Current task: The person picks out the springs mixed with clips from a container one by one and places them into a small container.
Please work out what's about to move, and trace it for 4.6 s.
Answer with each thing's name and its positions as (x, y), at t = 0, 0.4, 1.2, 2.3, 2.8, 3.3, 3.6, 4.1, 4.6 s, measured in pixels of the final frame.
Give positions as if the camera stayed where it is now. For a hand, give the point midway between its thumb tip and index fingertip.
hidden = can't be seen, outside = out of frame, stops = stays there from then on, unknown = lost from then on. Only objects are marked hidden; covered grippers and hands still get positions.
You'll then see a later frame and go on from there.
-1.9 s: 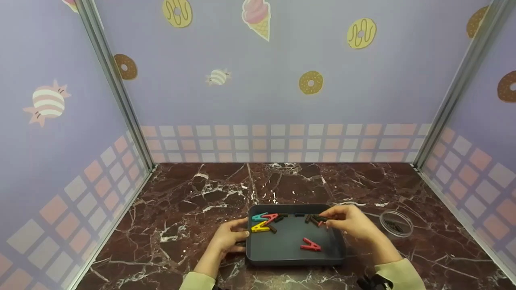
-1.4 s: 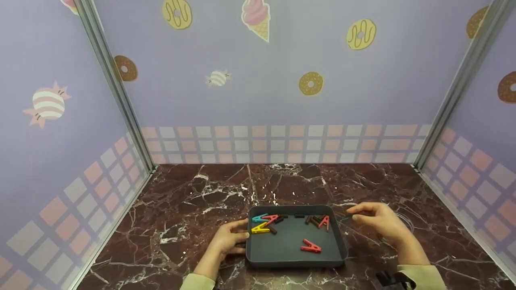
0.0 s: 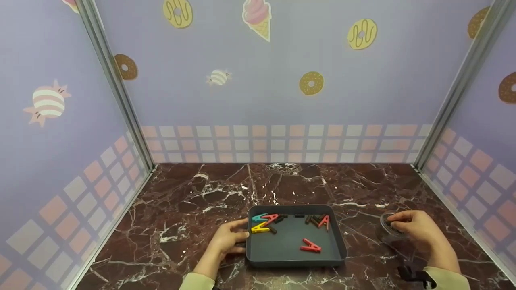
right hand: (386, 219) (385, 219) (380, 211) (360, 205) (341, 204) (327, 203) (313, 204) (290, 209) (277, 217)

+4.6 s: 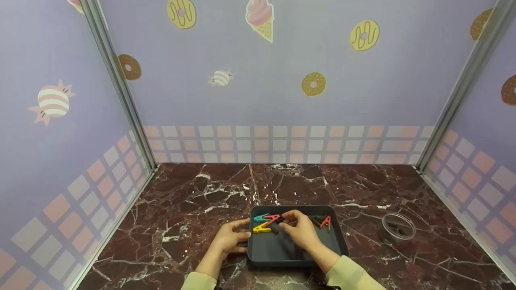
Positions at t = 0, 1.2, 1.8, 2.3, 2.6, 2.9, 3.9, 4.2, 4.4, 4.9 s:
small dark spring: (274, 230) (274, 229) (281, 222) (295, 222) (306, 222) (316, 221) (353, 209) (370, 208) (382, 210) (396, 217)
right hand: (278, 217) (272, 224) (278, 220) (292, 219) (303, 219) (313, 217) (351, 205) (369, 203) (379, 205) (395, 215)

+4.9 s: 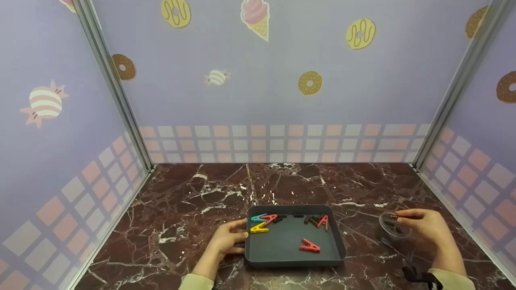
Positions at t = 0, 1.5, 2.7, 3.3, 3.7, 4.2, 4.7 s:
right hand: (392, 213) (379, 209) (324, 211) (312, 217) (309, 218) stops

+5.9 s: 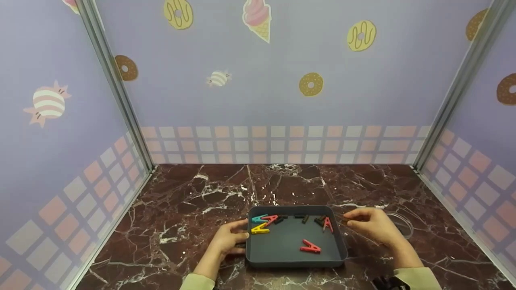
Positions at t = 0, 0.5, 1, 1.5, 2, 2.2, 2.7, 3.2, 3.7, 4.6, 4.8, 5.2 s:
small dark spring: (344, 220) (364, 214) (383, 214) (390, 221) (389, 224) hidden hidden hidden hidden hidden hidden hidden
right hand: (342, 216) (363, 211) (381, 211) (386, 218) (385, 221) (384, 221) (384, 219) (382, 216) (372, 212) (332, 212) (325, 212) (315, 215)

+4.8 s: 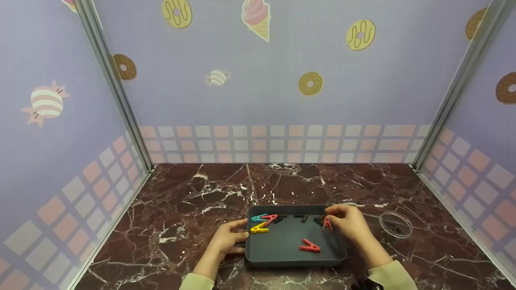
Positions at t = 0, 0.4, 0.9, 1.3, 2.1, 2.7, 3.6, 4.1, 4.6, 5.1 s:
small dark spring: (318, 222) (318, 222) (315, 221) (313, 222) (316, 221) (326, 220) (344, 214) (363, 210) (384, 214) (389, 219)
right hand: (325, 211) (315, 214) (314, 215) (311, 220) (313, 218) (324, 217) (344, 210) (363, 206) (383, 210) (389, 216)

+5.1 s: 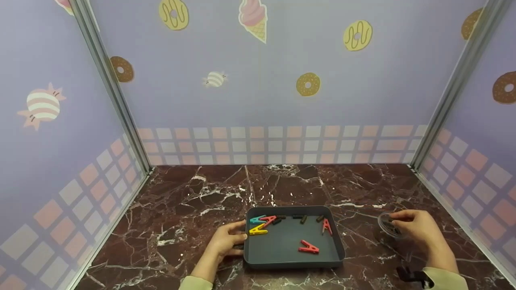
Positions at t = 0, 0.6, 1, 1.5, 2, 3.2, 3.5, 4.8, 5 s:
small dark spring: (319, 218) (319, 218) (319, 218) (319, 218) (319, 218) (319, 218) (319, 218) (310, 219) (308, 223)
right hand: (387, 216) (385, 216) (383, 213) (376, 210) (369, 208) (327, 211) (316, 211) (310, 218) (306, 224)

